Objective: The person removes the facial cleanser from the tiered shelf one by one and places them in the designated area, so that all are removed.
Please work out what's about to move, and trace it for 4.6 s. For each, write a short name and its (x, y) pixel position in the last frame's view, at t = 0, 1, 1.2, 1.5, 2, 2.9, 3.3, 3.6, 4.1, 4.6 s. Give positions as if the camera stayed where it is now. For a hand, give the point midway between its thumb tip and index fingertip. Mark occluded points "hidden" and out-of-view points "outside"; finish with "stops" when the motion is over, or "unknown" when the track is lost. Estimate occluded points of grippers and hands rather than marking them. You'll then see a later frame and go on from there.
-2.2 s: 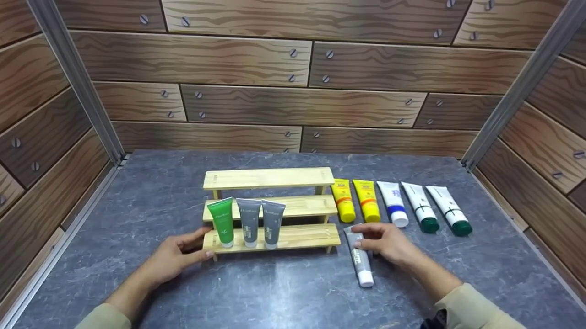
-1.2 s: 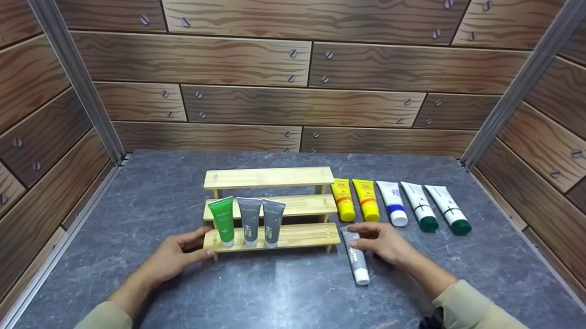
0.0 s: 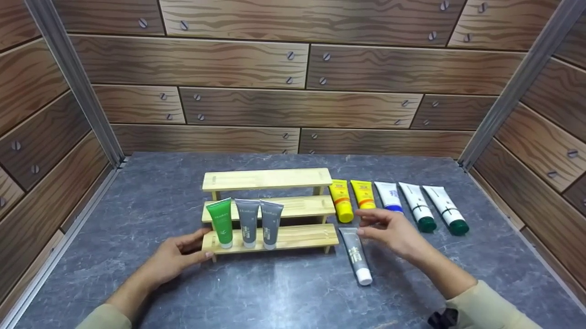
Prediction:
gray tube with white cap: (270, 225) (270, 225) (271, 225) (271, 225) (274, 226) (314, 233) (345, 228) (366, 225) (383, 234) (387, 243)
right hand: (361, 224) (286, 228) (278, 232) (273, 231) (277, 227) (317, 222) (346, 217) (366, 213) (382, 220) (385, 228)

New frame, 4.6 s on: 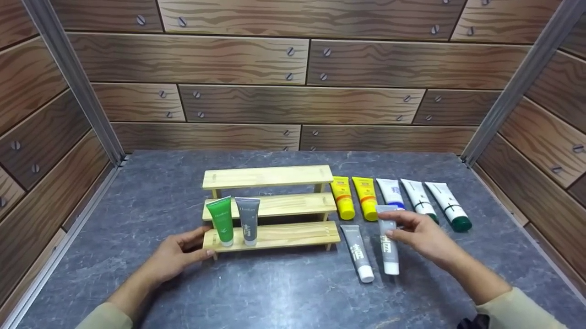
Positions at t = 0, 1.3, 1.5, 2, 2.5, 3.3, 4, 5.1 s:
gray tube with white cap: (389, 240) (386, 249) stops
right hand: (387, 226) (382, 235) (381, 235) (380, 237) (380, 237) (378, 238) (380, 237) (389, 235)

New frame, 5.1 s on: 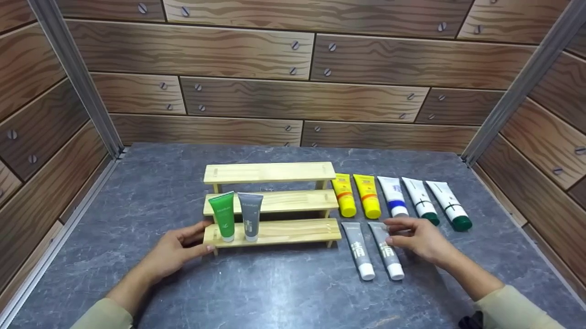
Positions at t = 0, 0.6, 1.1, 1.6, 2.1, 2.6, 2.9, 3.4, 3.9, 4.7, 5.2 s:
gray tube with white cap: (251, 217) (251, 217) (251, 217) (251, 217) (251, 217) (251, 217) (251, 217) (251, 217) (253, 227) (289, 220) (330, 211)
right hand: (389, 233) (383, 214) (346, 198) (297, 206) (268, 215) (256, 223) (255, 227) (253, 226) (258, 222) (294, 210) (334, 202)

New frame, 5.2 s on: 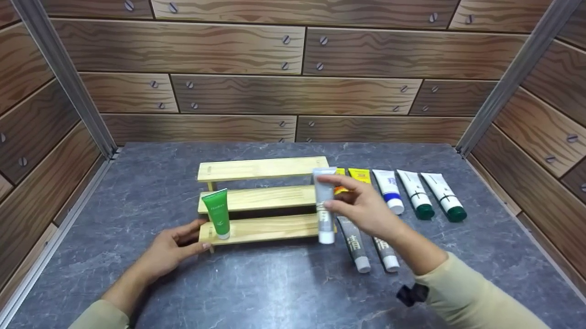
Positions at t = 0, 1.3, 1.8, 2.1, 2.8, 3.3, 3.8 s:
gray tube with white cap: (325, 206) (395, 210) (406, 220) (409, 225) (411, 238) stops
right hand: (328, 196) (394, 197) (404, 206) (406, 211) (406, 222) (404, 225) (404, 227)

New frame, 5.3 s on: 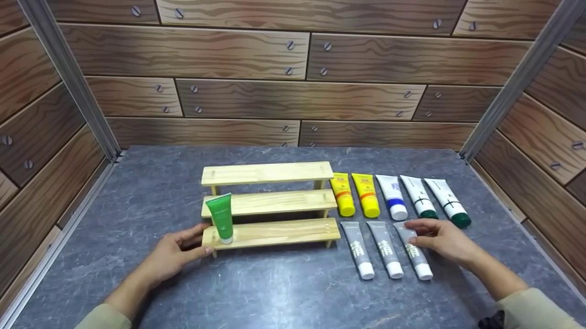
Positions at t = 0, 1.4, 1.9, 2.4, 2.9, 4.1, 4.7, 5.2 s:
green tube with white cap: (222, 218) (222, 218) (222, 218) (222, 218) (222, 219) (234, 227) (262, 217) (294, 211)
right hand: (410, 234) (371, 198) (311, 198) (264, 205) (236, 222) (238, 223) (267, 210) (298, 203)

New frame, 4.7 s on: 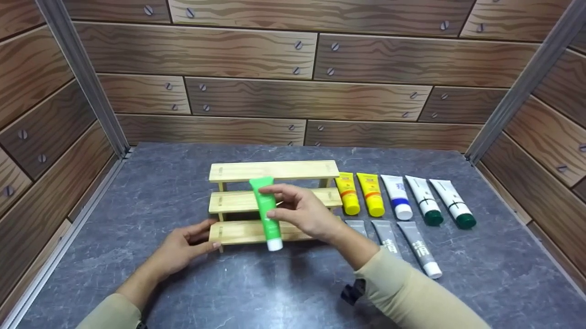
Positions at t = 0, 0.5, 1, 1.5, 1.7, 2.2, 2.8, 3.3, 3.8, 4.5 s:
green tube with white cap: (268, 214) (300, 208) (351, 200) (395, 209) (405, 214) (427, 227) (444, 247) (446, 252) stops
right hand: (273, 206) (304, 200) (353, 194) (393, 201) (403, 205) (424, 217) (438, 236) (441, 240) stops

